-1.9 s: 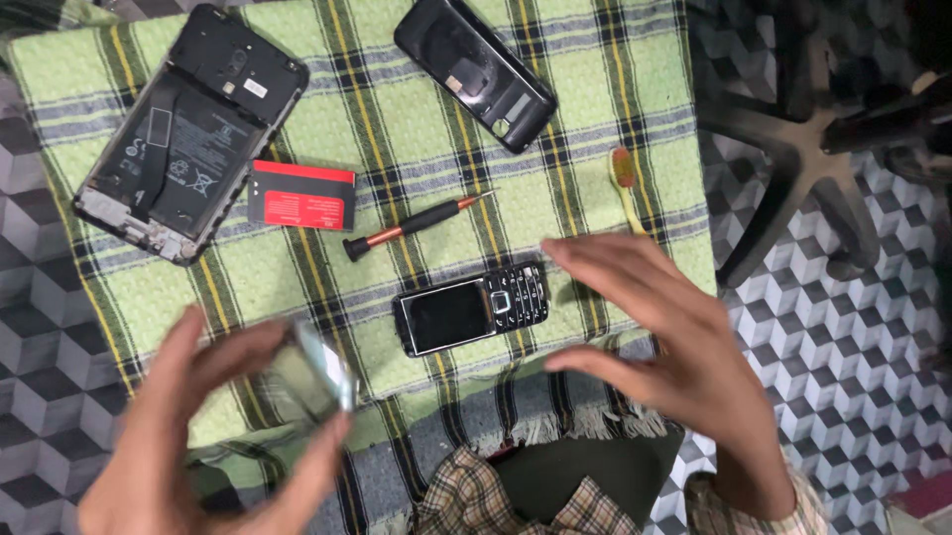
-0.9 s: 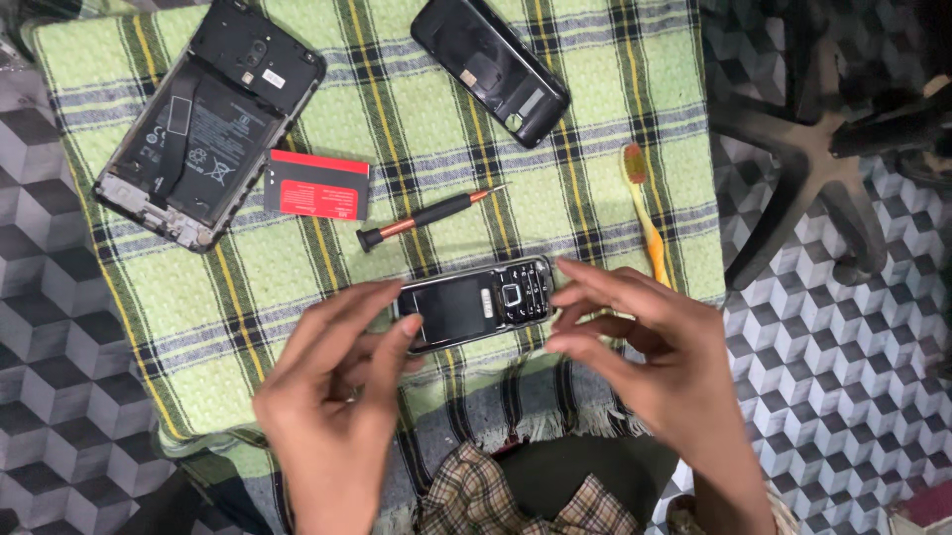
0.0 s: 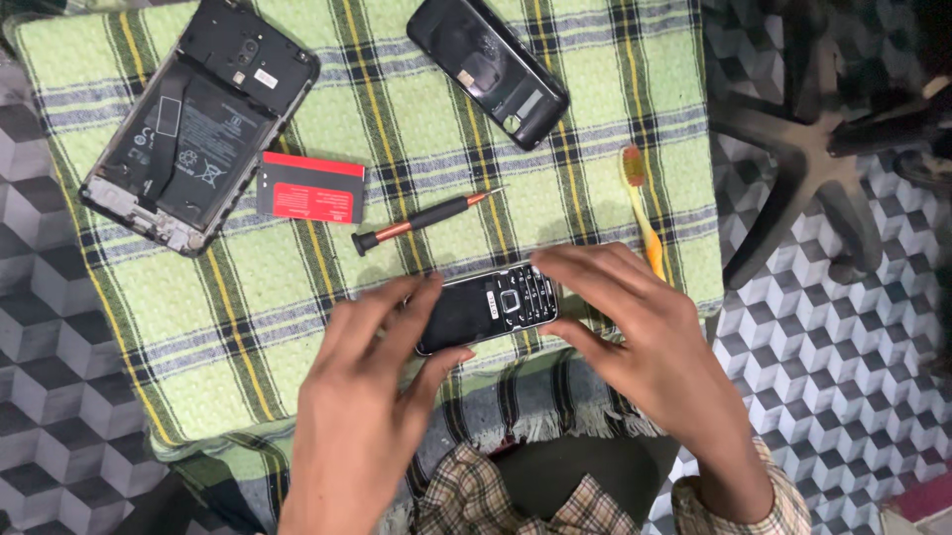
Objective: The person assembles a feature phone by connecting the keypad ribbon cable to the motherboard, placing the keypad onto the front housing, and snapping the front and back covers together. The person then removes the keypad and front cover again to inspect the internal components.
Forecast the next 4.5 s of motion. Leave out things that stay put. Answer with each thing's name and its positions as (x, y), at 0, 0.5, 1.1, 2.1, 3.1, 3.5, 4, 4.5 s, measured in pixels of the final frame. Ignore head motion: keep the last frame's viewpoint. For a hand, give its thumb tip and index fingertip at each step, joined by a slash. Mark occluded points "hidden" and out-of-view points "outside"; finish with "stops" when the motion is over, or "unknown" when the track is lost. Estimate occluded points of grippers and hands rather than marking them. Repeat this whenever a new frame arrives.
black keypad feature phone: (483, 308) (489, 304) (486, 306) (498, 324) (502, 312) (505, 307) (474, 323) (495, 333)
silver-rimmed phone front cover: (483, 308) (489, 304) (486, 307) (498, 324) (502, 312) (505, 307) (474, 323) (496, 345)
left hand: (461, 357)/(435, 281) (471, 356)/(446, 274) (529, 366)/(523, 289) (511, 353)/(496, 281) (508, 362)/(487, 282) (524, 361)/(493, 278) (439, 371)/(370, 300) (430, 369)/(430, 326)
right hand: (538, 331)/(533, 258) (546, 335)/(542, 262) (549, 329)/(543, 282) (578, 328)/(581, 287) (564, 323)/(564, 292) (571, 318)/(566, 285) (555, 332)/(562, 285) (566, 328)/(560, 282)

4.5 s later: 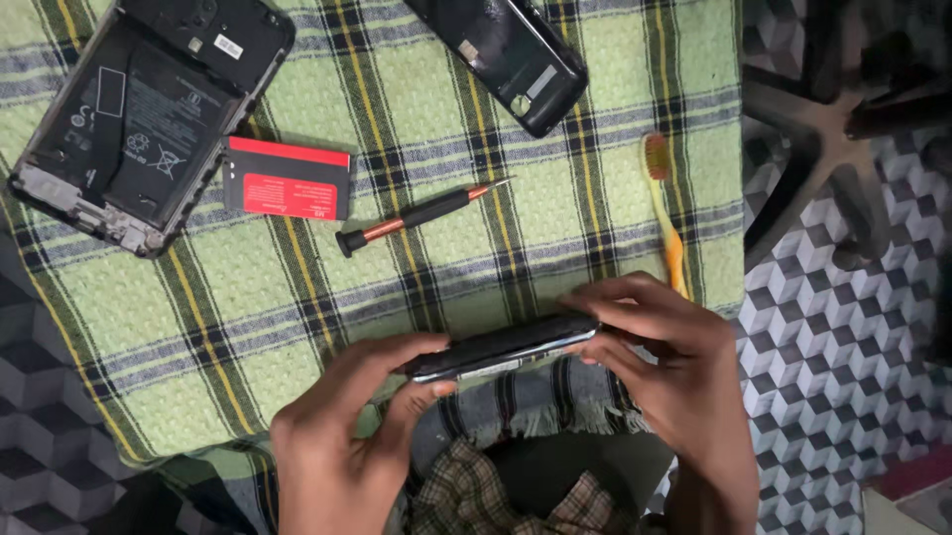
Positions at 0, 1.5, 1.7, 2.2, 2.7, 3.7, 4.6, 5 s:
black keypad feature phone: (501, 345) (512, 374) (509, 362) (519, 351) (504, 363) (524, 458) (554, 430) (556, 443)
silver-rimmed phone front cover: (503, 358) (512, 374) (509, 362) (519, 351) (504, 363) (525, 455) (554, 430) (556, 443)
left hand: (429, 382)/(430, 337) (478, 371)/(476, 342) (473, 363)/(474, 335) (482, 356)/(482, 314) (457, 396)/(422, 294) (447, 478)/(478, 452) (539, 494)/(529, 454) (513, 472)/(528, 455)
right hand: (578, 338)/(574, 291) (609, 343)/(574, 326) (591, 353)/(570, 338) (587, 331)/(559, 298) (576, 384)/(558, 363) (580, 469)/(579, 419) (600, 491)/(634, 490) (572, 446)/(600, 413)

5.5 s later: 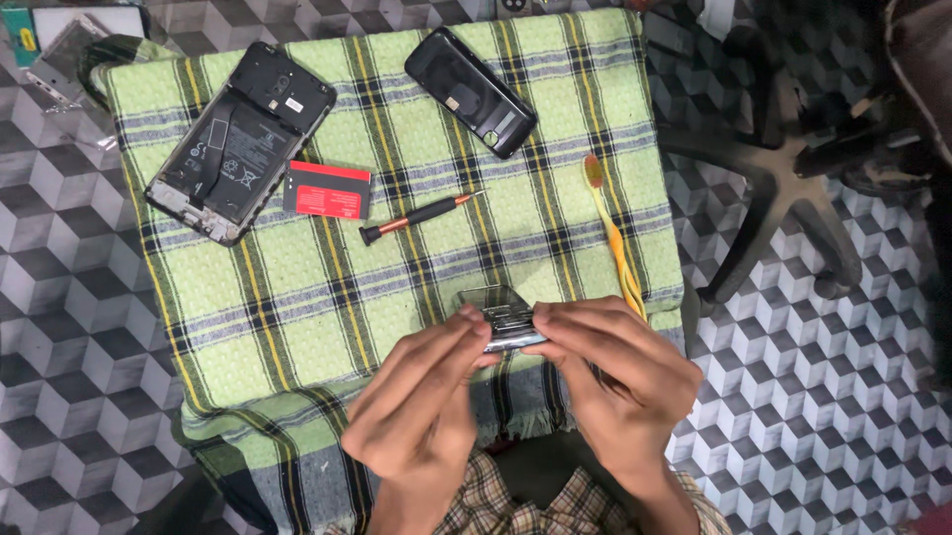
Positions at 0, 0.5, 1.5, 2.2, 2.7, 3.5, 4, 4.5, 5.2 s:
black keypad feature phone: (503, 318) (501, 317) (501, 313) (498, 300) (505, 326) (500, 315) (472, 335) (478, 305) (487, 298)
silver-rimmed phone front cover: (503, 318) (501, 317) (501, 313) (498, 300) (505, 326) (500, 315) (472, 335) (478, 305) (487, 298)
left hand: (468, 339)/(477, 319) (492, 346)/(486, 325) (498, 397)/(496, 374) (486, 376)/(479, 358) (507, 374)/(493, 344) (476, 335)/(478, 315) (439, 354)/(427, 323) (443, 321)/(440, 293) (472, 312)/(471, 292)
right hand: (542, 336)/(547, 313) (533, 347)/(546, 313) (514, 375)/(526, 371) (515, 366)/(520, 363) (531, 360)/(550, 327) (522, 339)/(547, 317) (509, 343)/(519, 318) (499, 319)/(502, 281) (495, 311)/(499, 282)

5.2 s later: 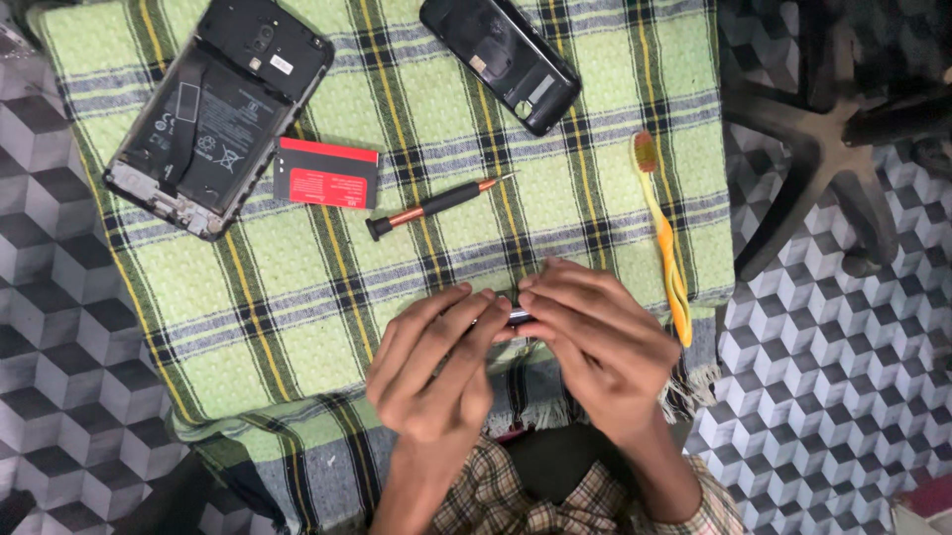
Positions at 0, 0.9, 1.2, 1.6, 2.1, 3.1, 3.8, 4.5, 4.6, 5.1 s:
black keypad feature phone: (513, 309) (550, 328) (555, 335) (528, 316) (494, 315) (525, 305) (520, 345) (511, 332) (508, 331) (503, 332)
silver-rimmed phone front cover: (513, 309) (550, 328) (555, 335) (528, 316) (494, 315) (525, 305) (520, 345) (511, 332) (508, 331) (503, 332)
left hand: (495, 324)/(496, 303) (530, 341)/(541, 317) (536, 352)/(529, 324) (495, 339)/(511, 326) (486, 347)/(471, 303) (483, 334)/(484, 322) (488, 382)/(399, 279) (534, 423)/(414, 293) (540, 438)/(417, 302) (526, 437)/(409, 306)
right hand: (520, 322)/(528, 291) (575, 338)/(585, 308) (569, 342)/(587, 307) (550, 330)/(560, 306) (510, 324)/(515, 288) (551, 322)/(567, 257) (556, 408)/(586, 375) (569, 399)/(573, 326) (570, 399)/(573, 327) (569, 404)/(571, 334)

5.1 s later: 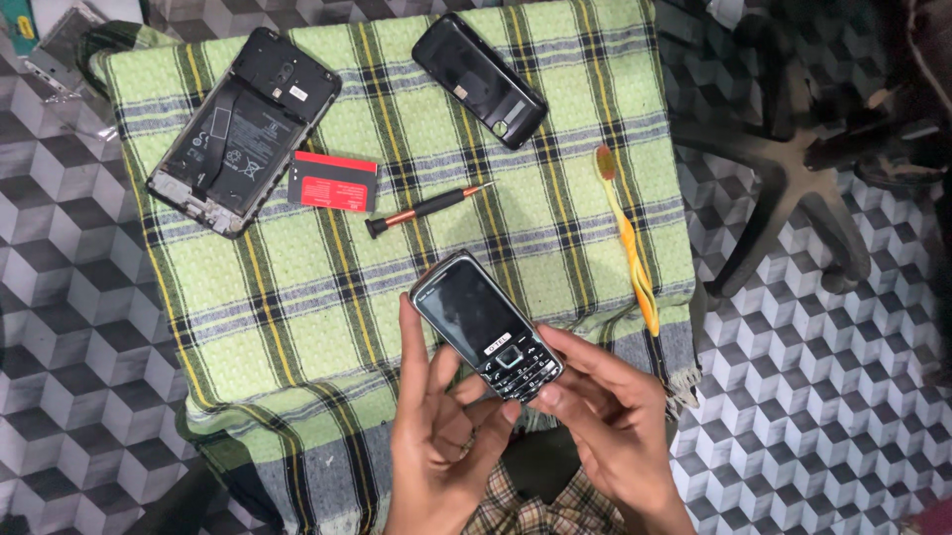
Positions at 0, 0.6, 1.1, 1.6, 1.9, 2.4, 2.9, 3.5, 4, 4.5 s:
black keypad feature phone: (485, 327) (485, 330) (487, 334) (489, 338) stops
silver-rimmed phone front cover: (485, 327) (485, 330) (487, 334) (489, 338) stops
left hand: (507, 418)/(400, 302) (497, 411)/(399, 308) (488, 410)/(402, 310) (494, 408)/(407, 309) (498, 407)/(415, 309) (503, 409)/(417, 305) (507, 417)/(426, 305) (499, 414)/(421, 310) (499, 405)/(441, 308) (506, 422)/(448, 331)
right hand: (549, 393)/(548, 331) (539, 403)/(547, 331) (539, 406)/(544, 327) (539, 412)/(543, 332) (542, 409)/(546, 334) (556, 395)/(552, 332) (549, 394)/(548, 341) (550, 390)/(548, 344) (554, 380)/(551, 336) (545, 385)/(545, 338)

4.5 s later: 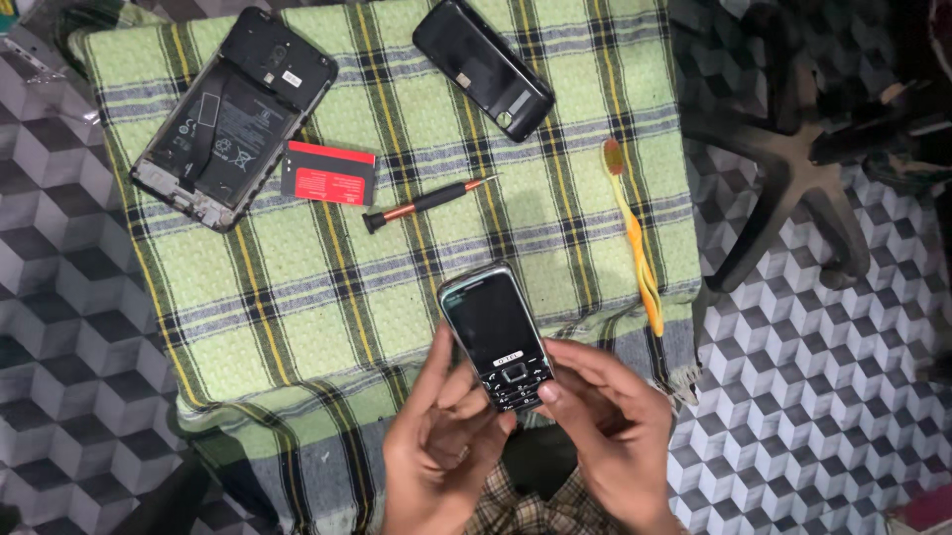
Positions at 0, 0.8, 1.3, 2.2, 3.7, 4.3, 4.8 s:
black keypad feature phone: (498, 340) (502, 342) (497, 356) (468, 307) (488, 307) (516, 307) (504, 298)
silver-rimmed phone front cover: (498, 340) (502, 342) (497, 356) hidden hidden (521, 313) (508, 304)
left hand: (508, 426)/(448, 332) (501, 424)/(452, 327) (509, 439)/(451, 337) (443, 325)/(404, 252) (488, 345)/(475, 254) (498, 317)/(525, 273) (488, 305)/(514, 269)
right hand: (548, 390)/(549, 341) (564, 386)/(555, 335) (562, 389)/(544, 345) (563, 353)/(556, 313) (518, 341)/(527, 276) (540, 303)/(539, 278) (523, 297)/(531, 277)

